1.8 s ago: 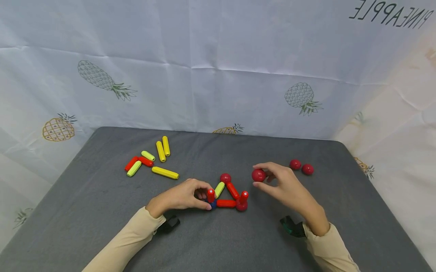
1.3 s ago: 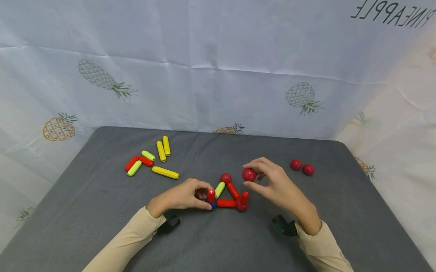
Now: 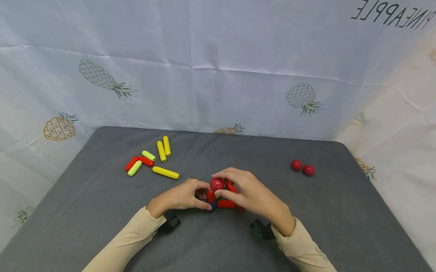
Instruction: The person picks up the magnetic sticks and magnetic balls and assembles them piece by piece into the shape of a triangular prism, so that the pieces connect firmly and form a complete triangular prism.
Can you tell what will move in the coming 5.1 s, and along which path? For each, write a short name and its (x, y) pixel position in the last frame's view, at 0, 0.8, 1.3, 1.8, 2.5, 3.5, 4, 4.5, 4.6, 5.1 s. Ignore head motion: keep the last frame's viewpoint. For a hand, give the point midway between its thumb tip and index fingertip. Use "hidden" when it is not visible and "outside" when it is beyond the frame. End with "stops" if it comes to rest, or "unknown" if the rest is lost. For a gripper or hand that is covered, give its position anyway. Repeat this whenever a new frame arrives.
right hand: (213, 189) (209, 191) (222, 188) (241, 183) (258, 176) (284, 167) (296, 166) (303, 168) (304, 168) (308, 172)

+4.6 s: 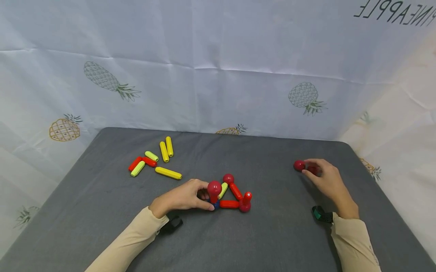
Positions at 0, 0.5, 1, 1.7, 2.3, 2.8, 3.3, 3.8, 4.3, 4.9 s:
red magnetic ball: (312, 170) (314, 171) (310, 175) (302, 170) (292, 168) (284, 169) (277, 170) (268, 173) (263, 178) (255, 184)
right hand: (307, 168) (311, 172) (308, 176) (299, 170) (289, 170) (282, 171) (276, 173) (267, 178) (262, 183) (254, 190)

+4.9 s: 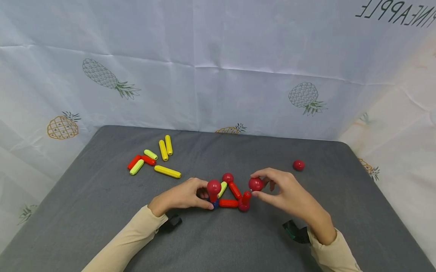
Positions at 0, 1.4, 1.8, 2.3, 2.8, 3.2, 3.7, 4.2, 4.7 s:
red magnetic ball: (214, 187) (213, 182) (212, 181) (213, 181) (213, 179) (216, 173) (218, 169) stops
triangular magnetic stick-and-ball frame: (229, 197) (228, 194) (227, 194) (228, 194) (228, 192) (229, 187) (231, 184) stops
long yellow magnetic stick: (168, 172) (168, 172) (168, 172) (168, 172) (168, 172) (171, 173) (174, 175) (185, 179) (194, 183)
left hand: (213, 206) (211, 202) (205, 193) (187, 180) (179, 177) (174, 177) (177, 178) (186, 182) (193, 186)
right hand: (254, 189) (243, 202) (241, 209) (239, 209) (239, 205) (241, 200) (243, 197) stops

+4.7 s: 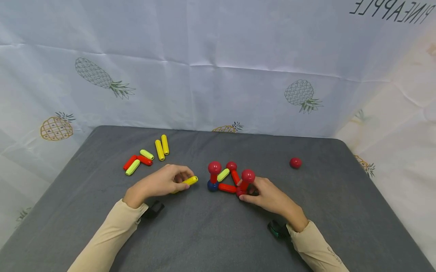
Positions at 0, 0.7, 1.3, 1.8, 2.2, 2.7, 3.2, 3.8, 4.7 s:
long yellow magnetic stick: (189, 182) (201, 197) (212, 200) (220, 196) (226, 192) (227, 189) (228, 185) (228, 184) (228, 181)
left hand: (189, 186) (206, 198) (215, 200) (221, 194) (223, 193) (222, 191) (216, 178) (216, 181) (207, 175)

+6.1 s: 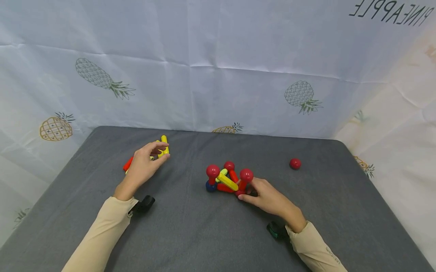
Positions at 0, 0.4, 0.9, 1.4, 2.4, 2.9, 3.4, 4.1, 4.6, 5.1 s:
short lime-green magnetic stick: (147, 155) (147, 155) (147, 155) (151, 158) (162, 163) (168, 162) (182, 164) (199, 161) (213, 160) (226, 166)
left hand: (166, 151) (156, 151) (151, 155) (152, 161) (161, 166) (168, 165) (182, 167) (199, 164) (214, 163) (226, 170)

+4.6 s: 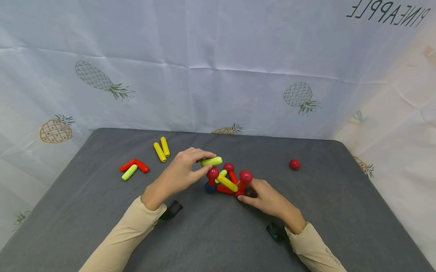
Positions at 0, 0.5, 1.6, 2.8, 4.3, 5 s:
red magnetic ball: (213, 173) (213, 173) (213, 173) (218, 180) (226, 186) (227, 188)
red magnetic ball: (246, 176) (246, 176) (246, 176) (250, 173) (250, 167) (250, 167)
long yellow magnetic stick: (228, 183) (228, 183) (228, 183) (233, 185) (239, 184) (239, 185)
short lime-green magnetic stick: (212, 161) (224, 166) (229, 174) (235, 176) (239, 176) (240, 176)
left hand: (213, 164) (226, 170) (229, 178) (207, 165) (169, 164) (155, 164)
right hand: (238, 196) (238, 195) (236, 194) (242, 190) (229, 209) (228, 211)

